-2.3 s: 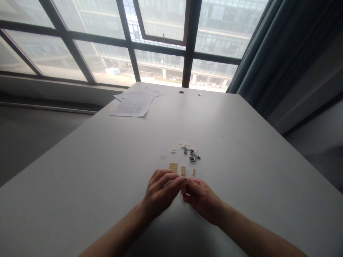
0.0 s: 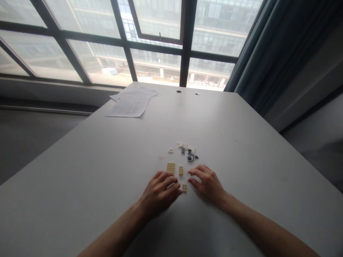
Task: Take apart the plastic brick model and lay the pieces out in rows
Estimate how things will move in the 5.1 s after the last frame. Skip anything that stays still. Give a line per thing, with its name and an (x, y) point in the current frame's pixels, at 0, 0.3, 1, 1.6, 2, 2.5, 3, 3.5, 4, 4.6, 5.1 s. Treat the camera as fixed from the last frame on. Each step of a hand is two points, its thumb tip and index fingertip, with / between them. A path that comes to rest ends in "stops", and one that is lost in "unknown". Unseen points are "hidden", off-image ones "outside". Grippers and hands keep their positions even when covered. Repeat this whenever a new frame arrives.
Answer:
small tan plate: (184, 188) (184, 188) (184, 187) (185, 186) (182, 186) (180, 183) (174, 182) (169, 183) stops
narrow tan piece: (191, 172) (191, 172) (192, 172) (188, 176) (185, 183) hidden hidden hidden (171, 182) stops
left hand: (181, 189)/(181, 188) (172, 178)/(172, 177) (182, 201)/(187, 192) (172, 182)/(175, 176) (178, 196)/(180, 189) (177, 194)/(179, 188) (171, 187)/(170, 187) (166, 184)/(166, 187) (167, 184)/(168, 183) (165, 178)/(168, 175) (165, 177)/(168, 176)
right hand: (190, 178)/(187, 174) (200, 159)/(196, 156) (194, 175)/(190, 171) (188, 179)/(187, 174) (184, 190)/(183, 184) (182, 184)/(181, 181) (174, 185)/(176, 185) (169, 184)/(172, 184) (169, 186)/(170, 181) (199, 157)/(194, 155) (201, 152)/(199, 152)

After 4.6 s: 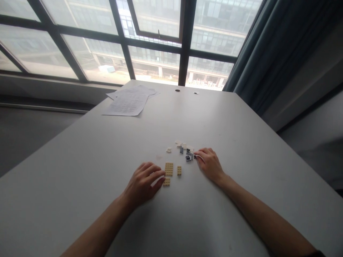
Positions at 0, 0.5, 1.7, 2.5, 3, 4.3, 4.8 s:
grey wedge plate: (192, 155) (196, 149) (179, 177) (184, 178) (193, 172) (196, 171) (196, 171)
grey wedge plate: (182, 151) (182, 151) (182, 151) (182, 151) (182, 151) (182, 151) (186, 146)
left hand: (163, 178)/(166, 175) (163, 178)/(166, 176) (177, 182)/(180, 177) (178, 185)/(180, 182) (177, 186)/(180, 185) (182, 153)/(184, 147) (187, 150)/(186, 146)
right hand: (198, 157)/(193, 155) (200, 152)/(198, 152) (181, 180)/(180, 175) (188, 178)/(186, 178) (196, 170)/(189, 167) (198, 175)/(195, 164) (197, 175)/(194, 165)

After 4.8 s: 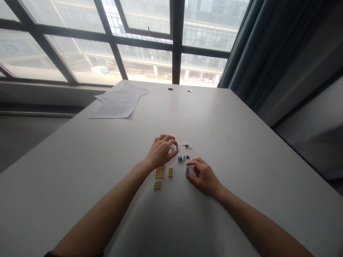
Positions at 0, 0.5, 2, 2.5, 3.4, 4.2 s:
grey wedge plate: (176, 146) (186, 172) (183, 173) stops
long narrow grey piece: (170, 151) (170, 151) (170, 151) (170, 151) (170, 151) (179, 151)
left hand: (178, 151)/(177, 147) (175, 160)/(177, 156) (150, 165)/(151, 160) (152, 167)/(154, 164) stops
right hand: (189, 175)/(186, 166) (191, 172)/(187, 172) (185, 179)/(183, 168) (184, 177)/(182, 170) (180, 160)/(180, 151) (184, 147)/(181, 151)

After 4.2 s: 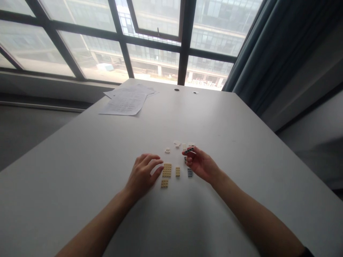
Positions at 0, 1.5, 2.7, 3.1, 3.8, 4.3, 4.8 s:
long narrow grey piece: (189, 150) (182, 171) stops
small white piece: (167, 151) (167, 151) (203, 166) (202, 166) (202, 167) (203, 166) hidden
left hand: (162, 167)/(163, 164) (163, 159)/(163, 154) (202, 167)/(203, 171) (180, 163)/(180, 165) (163, 162)/(164, 162) stops
right hand: (194, 147)/(190, 151) (206, 169)/(204, 163) (203, 165)/(202, 163) (205, 166)/(202, 170) (205, 166)/(202, 167) (205, 168)/(202, 165) (194, 161)/(191, 154)

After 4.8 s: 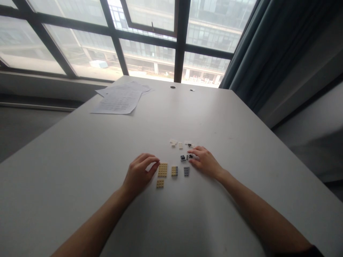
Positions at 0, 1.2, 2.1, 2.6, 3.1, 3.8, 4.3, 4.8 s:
short grey piece: (188, 157) (187, 157) (189, 189) (189, 189) (188, 189) (187, 188) (186, 189) (187, 184)
short grey piece: (184, 161) (184, 161) (182, 159) (188, 178) (183, 189) (184, 188) (184, 189) (185, 184)
left hand: (158, 162)/(159, 162) (159, 164)/(160, 164) (183, 158)/(184, 159) (185, 184)/(188, 186) (183, 194)/(182, 196) (182, 191)/(182, 194) (159, 176)/(161, 174) (160, 178)/(163, 177)
right hand: (191, 160)/(187, 153) (187, 160)/(184, 157) (194, 183)/(191, 178) (191, 179)/(190, 176) (193, 191)/(188, 187) (190, 191)/(188, 190) (190, 194)/(186, 189) (189, 194)/(184, 187)

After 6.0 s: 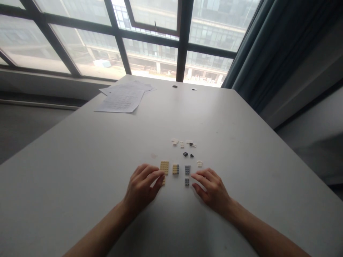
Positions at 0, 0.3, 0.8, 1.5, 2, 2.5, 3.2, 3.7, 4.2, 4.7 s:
cream white plate: (182, 145) (182, 145) (186, 156) (194, 175) (194, 177) (204, 176) (197, 182) (197, 184) stops
left hand: (161, 177)/(164, 177) (170, 160)/(170, 154) (183, 145)/(182, 144) (196, 179)/(197, 171) (193, 180)/(194, 171) (192, 184)/(197, 179) (160, 163)/(162, 161) (161, 160)/(163, 157) (179, 144)/(177, 141) (177, 144)/(182, 139)
right hand: (195, 184)/(190, 176) (206, 174)/(202, 169) (208, 170)/(204, 166) (195, 178)/(195, 178) (195, 185)/(197, 180) (198, 178)/(196, 175) (197, 185)/(194, 183) (197, 190)/(194, 181) (198, 179)/(197, 176) (205, 143)/(193, 136)

